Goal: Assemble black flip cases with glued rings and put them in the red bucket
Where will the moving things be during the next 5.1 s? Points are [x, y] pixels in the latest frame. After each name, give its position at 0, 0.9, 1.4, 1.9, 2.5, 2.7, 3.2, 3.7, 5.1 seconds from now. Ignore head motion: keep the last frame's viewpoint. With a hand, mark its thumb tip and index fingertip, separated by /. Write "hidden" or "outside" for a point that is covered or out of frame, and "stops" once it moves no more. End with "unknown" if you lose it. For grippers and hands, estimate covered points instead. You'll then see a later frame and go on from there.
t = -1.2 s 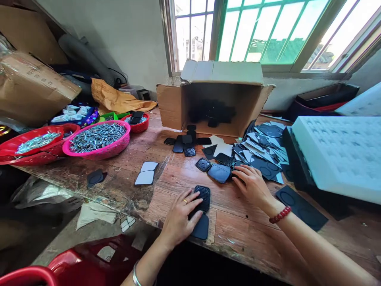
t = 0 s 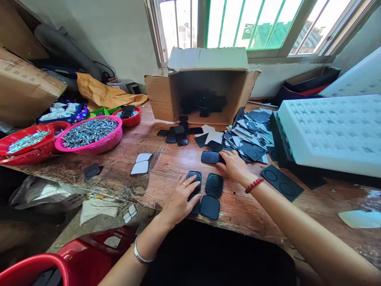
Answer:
black flip case: [215, 158] [233, 204] [231, 201] [231, 200] stops
black flip case: hidden [236, 172] [235, 172] [257, 204] [247, 204] [250, 208] [249, 204] [245, 200] [245, 200]
black flip case: hidden [223, 157] [223, 157] [223, 157] [223, 157] [221, 156] [280, 212] [274, 206] [278, 209]
small white glue bottle: [361, 219] [361, 219] [361, 219] [361, 219] [361, 219] [361, 219] [361, 219] [361, 219] [304, 197]
left hand: [200, 196]/[201, 183] [213, 211]/[214, 193] [240, 228]/[233, 200] [242, 232]/[234, 200] [252, 229]/[244, 199] [256, 232]/[251, 203] [252, 230]/[250, 203] [248, 227]/[249, 203] [285, 232]/[272, 205]
right hand: [220, 162]/[218, 157] [232, 199]/[235, 187] [232, 171]/[244, 161] [257, 190]/[256, 179] [242, 174]/[239, 172] [226, 164]/[226, 160] [289, 201]/[277, 198] [272, 205]/[265, 195] [302, 200]/[300, 192]

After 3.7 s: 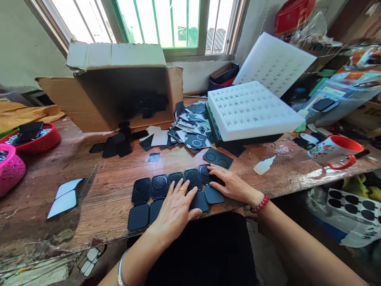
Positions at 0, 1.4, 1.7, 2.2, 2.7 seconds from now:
small white glue bottle: [263, 166] [228, 167] [223, 160] [218, 155] [216, 155]
left hand: [198, 211]/[196, 189] [223, 201]/[213, 182] stops
right hand: [211, 183]/[206, 176] [227, 170]/[227, 164] [224, 157]/[224, 159] [215, 151]/[218, 153] [213, 150]/[216, 154]

